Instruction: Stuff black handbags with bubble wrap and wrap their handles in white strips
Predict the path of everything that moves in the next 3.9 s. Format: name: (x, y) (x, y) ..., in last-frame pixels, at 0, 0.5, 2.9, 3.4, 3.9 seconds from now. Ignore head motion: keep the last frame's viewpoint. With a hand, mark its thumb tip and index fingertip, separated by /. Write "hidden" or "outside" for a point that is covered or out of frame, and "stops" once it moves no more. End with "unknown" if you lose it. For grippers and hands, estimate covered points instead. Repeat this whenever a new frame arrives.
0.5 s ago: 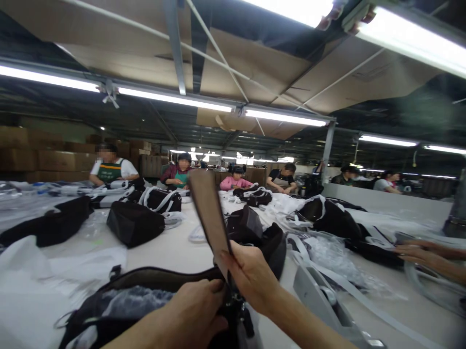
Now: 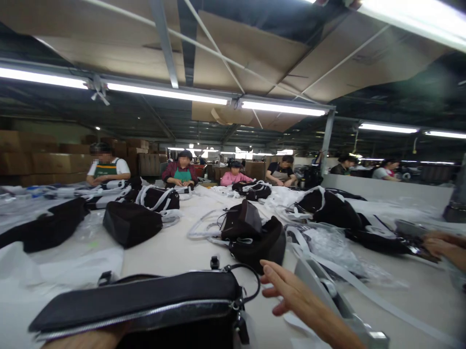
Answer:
black handbag with white-wrapped handles: (139, 321) (139, 325) (174, 333) (144, 313) (154, 340)
right hand: (262, 265)/(258, 266) (211, 283)/(205, 291) unknown

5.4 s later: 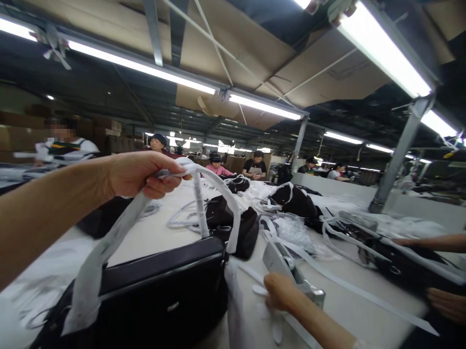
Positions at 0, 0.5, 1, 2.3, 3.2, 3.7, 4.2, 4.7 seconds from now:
black handbag with white-wrapped handles: hidden (151, 275) hidden (161, 268) hidden hidden hidden (146, 266)
white tie strip with rounded ends: (277, 320) (262, 251) (182, 178) (183, 173) (171, 168) (169, 171) stops
right hand: (258, 295)/(263, 295) (251, 266)/(256, 273) (162, 171)/(175, 176) (179, 188)/(182, 178) (167, 156)/(178, 173) (162, 165)/(172, 179) (153, 158)/(166, 174) (145, 149)/(160, 159)

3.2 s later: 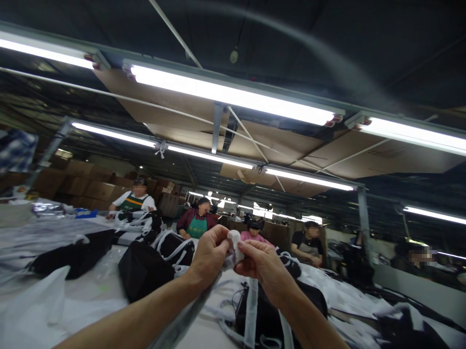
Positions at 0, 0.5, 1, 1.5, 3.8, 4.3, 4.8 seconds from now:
black handbag with white-wrapped handles: hidden hidden hidden outside hidden hidden (185, 345)
white tie strip with rounded ends: (234, 248) (230, 249) (227, 251) (225, 249) (167, 288) stops
left hand: (235, 242)/(233, 242) (227, 242)/(226, 241) (221, 245)/(224, 246) (219, 241)/(222, 241) unknown
right hand: (235, 241)/(236, 252) (227, 244)/(230, 256) (223, 239)/(226, 250) (218, 231)/(224, 237) unknown

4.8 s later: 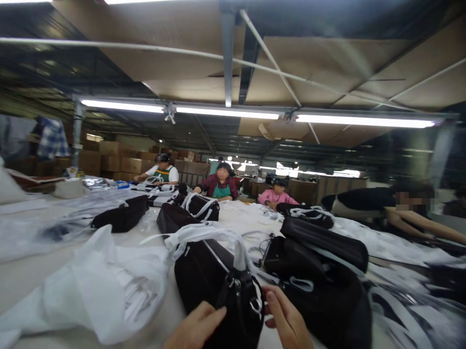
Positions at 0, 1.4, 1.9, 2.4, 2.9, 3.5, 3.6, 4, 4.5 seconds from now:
black handbag with white-wrapped handles: (217, 289) (240, 295) (232, 293) (227, 290) (226, 280) (217, 285) (218, 285) (217, 280) (213, 272)
short white wrapping sleeve: hidden hidden hidden hidden outside outside outside (321, 318) (309, 288)
left hand: outside/(230, 316) (283, 297)/(273, 305) (278, 289)/(277, 300) (265, 297)/(278, 280) (278, 288)/(284, 302) (281, 289)/(280, 302) (280, 288)/(280, 302) (276, 288)/(277, 305) (271, 296)/(281, 312)
right hand: (269, 290)/(259, 293) (309, 283)/(311, 284) (310, 322)/(298, 267) (292, 289)/(282, 284) (295, 296)/(289, 289) outside outside (323, 317)/(312, 321) (313, 297)/(303, 297)

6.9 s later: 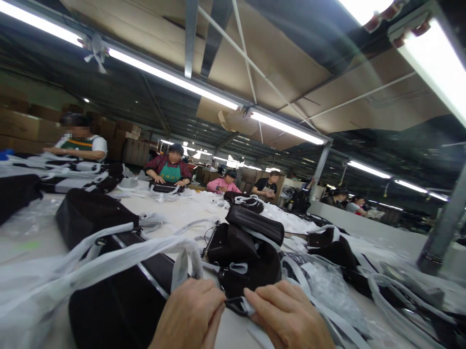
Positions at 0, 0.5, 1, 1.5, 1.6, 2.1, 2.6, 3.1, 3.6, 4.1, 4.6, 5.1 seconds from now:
black handbag with white-wrapped handles: (127, 302) (130, 307) (135, 310) (131, 310) (131, 309) (130, 312) (126, 320) (124, 316) (122, 321) (123, 316) (127, 310) (128, 306)
short white wrapping sleeve: (248, 306) (247, 311) (237, 312) (229, 310) (227, 307) (211, 305) (204, 301) (191, 294) (186, 289) (183, 283) (204, 274) (205, 272)
left hand: (219, 302)/(221, 319) (218, 303)/(224, 319) (189, 306)/(219, 303) (189, 311)/(216, 286) (189, 312)/(214, 286) (190, 310)/(216, 279) (189, 309)/(211, 273) (190, 308)/(205, 285) (189, 302)/(203, 289) (192, 286)/(199, 292) (188, 286)/(196, 290) (190, 284)/(201, 279)
right hand: (254, 309)/(241, 293) (246, 323)/(237, 305) (230, 311)/(221, 274) (229, 308)/(219, 278) (226, 304)/(217, 273) (220, 308)/(211, 262) (221, 307)/(223, 320) (212, 295)/(204, 289) (205, 289)/(198, 276) (200, 279)/(190, 263) (195, 285)/(199, 281) (200, 279)/(198, 278)

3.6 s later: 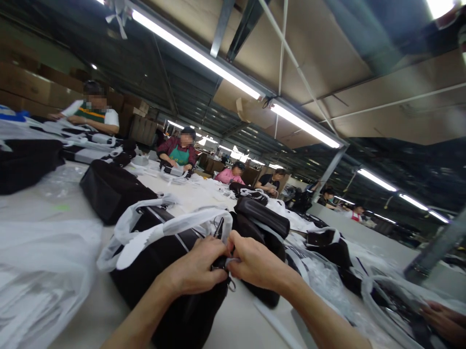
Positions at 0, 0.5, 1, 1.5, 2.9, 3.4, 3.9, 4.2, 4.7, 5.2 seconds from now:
black handbag with white-wrapped handles: (167, 281) (166, 277) (166, 273) (166, 270) (167, 272) (169, 277) (178, 275) (179, 274) (182, 282) (166, 280)
short white wrapping sleeve: (231, 264) (226, 258) (242, 253) (241, 252) (227, 252) (241, 250) stops
small piece of clear tape: hidden hidden hidden hidden hidden hidden hidden outside outside (267, 313)
left hand: (223, 274)/(234, 266) (223, 262)/(229, 267) (219, 262)/(226, 265) (220, 260)/(230, 257) (221, 257)/(226, 260) (228, 258)/(228, 264) (233, 261)/(229, 265) (234, 262)/(229, 265) (234, 260)/(229, 263) (225, 261)/(229, 265)
right hand: (237, 266)/(230, 254) (232, 257)/(221, 242) (225, 261)/(224, 259) (228, 257)/(223, 256) (230, 255)/(228, 258) (248, 247)/(243, 238) outside outside outside (274, 334)/outside

